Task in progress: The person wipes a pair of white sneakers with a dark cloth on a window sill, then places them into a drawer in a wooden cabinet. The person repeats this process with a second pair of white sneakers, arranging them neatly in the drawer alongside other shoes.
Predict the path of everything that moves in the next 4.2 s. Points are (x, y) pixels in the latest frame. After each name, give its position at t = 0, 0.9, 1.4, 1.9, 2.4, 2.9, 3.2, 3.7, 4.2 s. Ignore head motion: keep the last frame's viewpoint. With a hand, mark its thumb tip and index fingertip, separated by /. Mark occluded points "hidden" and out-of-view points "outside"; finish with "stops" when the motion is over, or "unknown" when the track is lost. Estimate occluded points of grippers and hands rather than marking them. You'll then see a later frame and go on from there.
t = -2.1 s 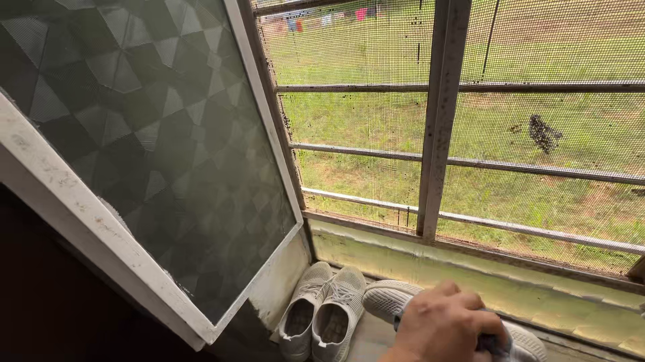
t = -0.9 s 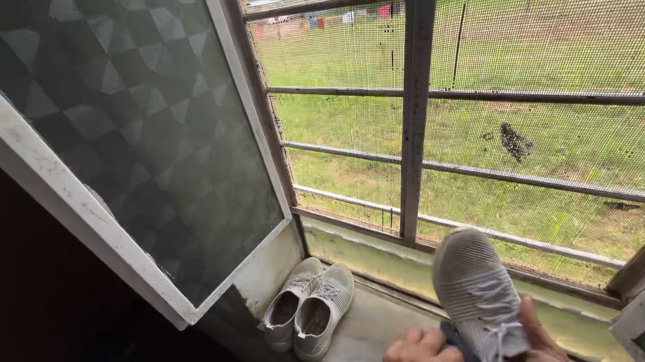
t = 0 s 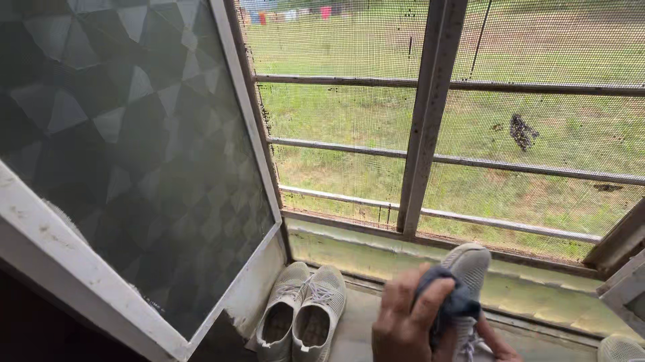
white knit sneaker: (466, 302) (381, 302) (367, 303) (361, 323) stops
white knit sneaker: (622, 351) (622, 351) (622, 351) (622, 351) (622, 351) outside (516, 345) (510, 352) (551, 332)
dark cloth: (448, 300) (359, 333) (360, 334) (369, 332) (423, 326) (444, 334) (447, 338) (441, 341) (454, 314)
left hand: (444, 319)/(441, 292) (357, 346)/(350, 319) (358, 346)/(352, 319) (368, 342)/(361, 314) (419, 336)/(415, 307) (440, 346)/(437, 316) (443, 349)/(440, 317) (436, 349)/(433, 318) (453, 321)/(446, 294)
right hand: (467, 296)/(443, 296) (400, 313)/(376, 311) (385, 320)/(369, 318) (404, 325)/(385, 321) outside outside outside/(504, 359) outside (542, 353)/(508, 350)

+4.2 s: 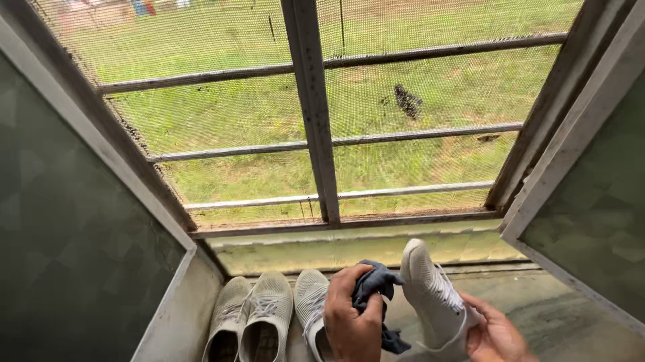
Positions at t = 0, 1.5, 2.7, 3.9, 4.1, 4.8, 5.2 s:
white knit sneaker: (435, 302) (463, 253) (519, 281) (473, 269) (480, 265) (477, 279) (467, 272)
dark cloth: (376, 287) (502, 260) (461, 240) (495, 265) (458, 306) (455, 286) (441, 294)
left hand: (376, 294)/(366, 270) (505, 279)/(504, 252) (469, 253)/(457, 219) (486, 293)/(480, 260) (457, 330)/(463, 320) (448, 285)/(441, 258) (469, 323)/(428, 273)
right hand: (463, 294)/(436, 299) (504, 253)/(480, 280) (517, 252)/(459, 257) (455, 283)/(440, 278) (469, 276)/(453, 270) (442, 311)/(429, 292) (469, 331)/(455, 313)

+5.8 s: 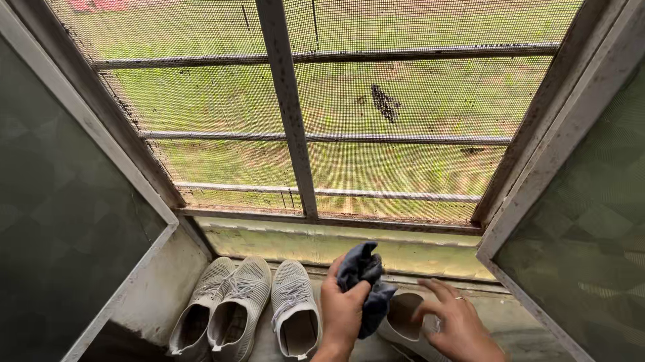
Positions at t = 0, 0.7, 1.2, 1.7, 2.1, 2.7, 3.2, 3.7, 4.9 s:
white knit sneaker: (413, 324) (413, 324) (404, 306) (399, 289) (418, 299) (395, 323) (398, 335) (398, 325) (465, 325)
dark cloth: (365, 282) (405, 302) (420, 302) (447, 315) (408, 295) (349, 309) (356, 310) (352, 316) (345, 319)
left hand: (365, 283)/(360, 256) (409, 310)/(404, 307) (418, 321)/(424, 298) (439, 320)/(442, 299) (403, 298)/(398, 279) (343, 302)/(343, 288) (351, 305)/(351, 292) (349, 312)/(348, 294) (340, 323)/(338, 301)
right hand: (433, 336)/(416, 313) outside/(445, 319) (437, 357)/(447, 304) (442, 340)/(449, 308) (448, 326)/(435, 291) (416, 342)/(435, 316) (422, 354)/(431, 328) outside/(428, 309) outside/(513, 312)

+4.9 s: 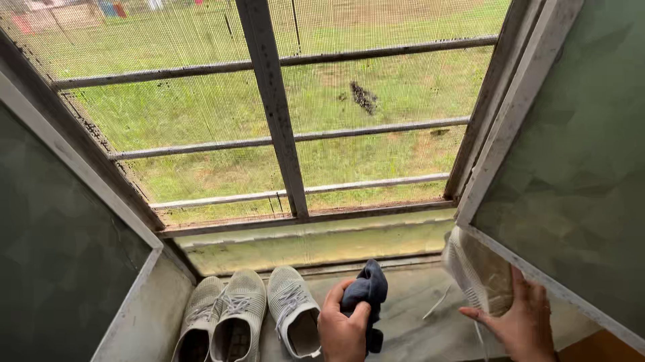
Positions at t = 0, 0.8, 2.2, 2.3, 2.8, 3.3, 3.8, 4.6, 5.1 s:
white knit sneaker: (478, 274) (491, 277) (448, 263) (428, 292) (421, 277) (414, 297) (425, 299) (433, 298) (430, 310)
dark cloth: (367, 297) (347, 307) (366, 269) (370, 266) (365, 259) (380, 235) (430, 272) (439, 275) (379, 274)
left hand: (363, 301)/(356, 282) (349, 311)/(342, 290) (371, 281)/(365, 261) (375, 279)/(369, 258) (376, 278)/(368, 252) (386, 247)/(378, 217) (431, 289)/(418, 263) (423, 273)/(412, 244) (368, 266)/(347, 234)
right hand: (464, 319)/(503, 261) (476, 309)/(524, 268) (432, 307)/(464, 255) (433, 321)/(451, 265) (423, 312)/(443, 269) (419, 320)/(421, 276) (443, 299)/(412, 281) (446, 271)/(414, 279) (447, 275)/(399, 292)

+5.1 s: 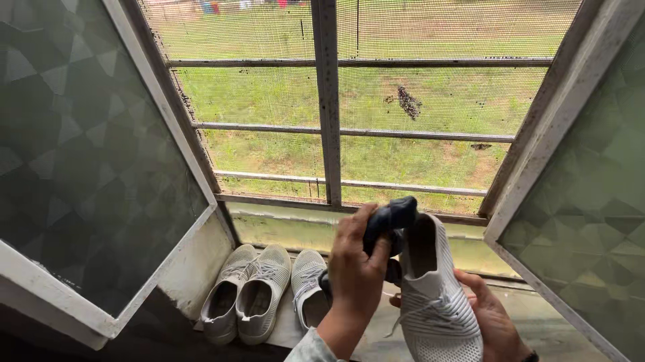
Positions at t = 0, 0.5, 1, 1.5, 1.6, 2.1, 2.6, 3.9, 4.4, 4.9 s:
white knit sneaker: (435, 297) (447, 296) (424, 310) (436, 316) (440, 315) (429, 310) (429, 267) (342, 295) (338, 294) (334, 287)
dark cloth: (389, 223) (369, 249) (369, 301) (426, 256) (426, 258) (406, 285) stops
left hand: (384, 238)/(372, 207) (368, 254)/(363, 234) (411, 247)/(403, 244) (432, 241)/(428, 243) (430, 235)/(415, 232) (419, 278)/(421, 257) (383, 271)/(392, 255) (310, 290)/(305, 275) (295, 302)/(280, 281) (295, 315)/(281, 286)
right hand: (458, 269)/(409, 275) (452, 283)/(434, 273) (425, 290)/(405, 292) (443, 306)/(427, 299) (446, 299)/(432, 297) (443, 295)/(438, 297) (445, 260)/(421, 253) (348, 295)/(363, 274) (341, 309)/(351, 300) (323, 302)/(333, 290)

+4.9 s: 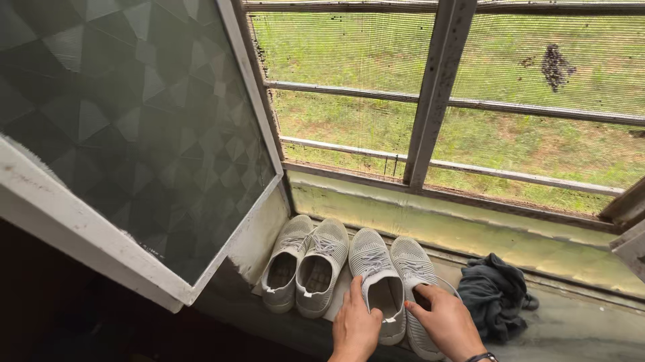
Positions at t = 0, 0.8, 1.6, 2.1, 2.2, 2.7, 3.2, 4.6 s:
white knit sneaker: (376, 282) (385, 283) (389, 305) (327, 334) (300, 347) outside outside outside
white knit sneaker: (419, 287) (434, 283) (430, 284) (369, 309) (342, 322) outside outside outside
left hand: (374, 311)/(356, 276) (412, 335)/(417, 301) (397, 358)/(363, 335) outside/(291, 353) outside outside outside outside
right hand: (408, 302)/(416, 289) (416, 307)/(424, 302) (423, 309)/(430, 310) (366, 339)/(369, 327) (339, 355)/(344, 341) outside outside outside

